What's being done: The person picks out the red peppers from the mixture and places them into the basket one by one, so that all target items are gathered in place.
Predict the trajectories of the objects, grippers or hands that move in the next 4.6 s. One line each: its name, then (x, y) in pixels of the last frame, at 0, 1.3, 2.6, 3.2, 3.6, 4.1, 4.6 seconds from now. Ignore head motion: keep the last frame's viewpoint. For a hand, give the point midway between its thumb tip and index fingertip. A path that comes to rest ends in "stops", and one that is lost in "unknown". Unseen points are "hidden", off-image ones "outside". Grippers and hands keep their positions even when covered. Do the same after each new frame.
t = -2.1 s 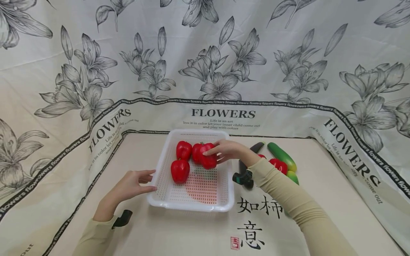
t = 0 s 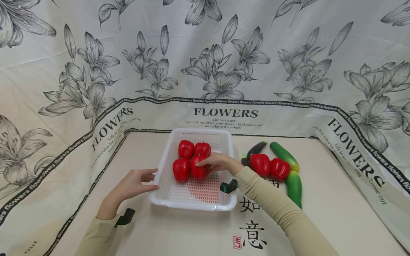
right hand: (202, 161) (207, 164) (217, 157) (229, 153) (241, 150) (252, 150) (262, 153)

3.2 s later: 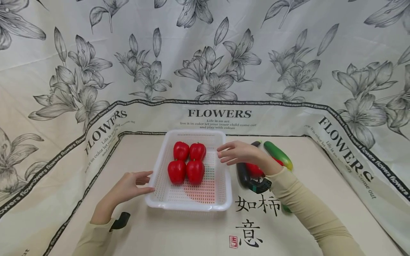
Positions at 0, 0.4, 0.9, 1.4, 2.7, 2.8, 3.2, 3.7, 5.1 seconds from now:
right hand: (224, 153) (235, 150) (246, 150) (256, 152) (283, 156) (284, 156) (287, 161) (289, 166) (285, 166)

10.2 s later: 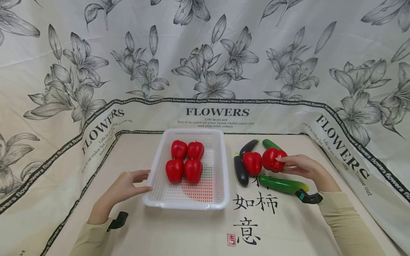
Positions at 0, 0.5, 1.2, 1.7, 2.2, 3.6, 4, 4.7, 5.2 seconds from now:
red bell pepper: (274, 160) (268, 159) (255, 157) (247, 155) (237, 154) (211, 157) (204, 161) (191, 169) (184, 175)
right hand: (283, 158) (276, 158) (266, 156) (258, 154) (248, 151) (218, 155) (211, 158) (199, 166) (191, 171)

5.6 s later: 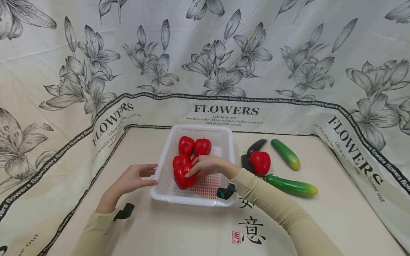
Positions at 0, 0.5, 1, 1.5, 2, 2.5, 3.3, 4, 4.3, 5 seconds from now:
red bell pepper: (185, 177) (182, 184) (185, 186) (179, 187) stops
right hand: (194, 174) (191, 184) (196, 187) (192, 187) (191, 186) (195, 182) (206, 170) (226, 156) (235, 149) (252, 147)

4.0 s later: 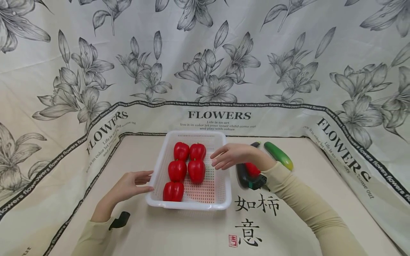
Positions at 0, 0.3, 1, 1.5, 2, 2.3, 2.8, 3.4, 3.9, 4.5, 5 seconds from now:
right hand: (219, 160) (228, 153) (245, 151) (257, 154) (266, 152) (270, 151) (268, 155) (263, 161) (261, 163) stops

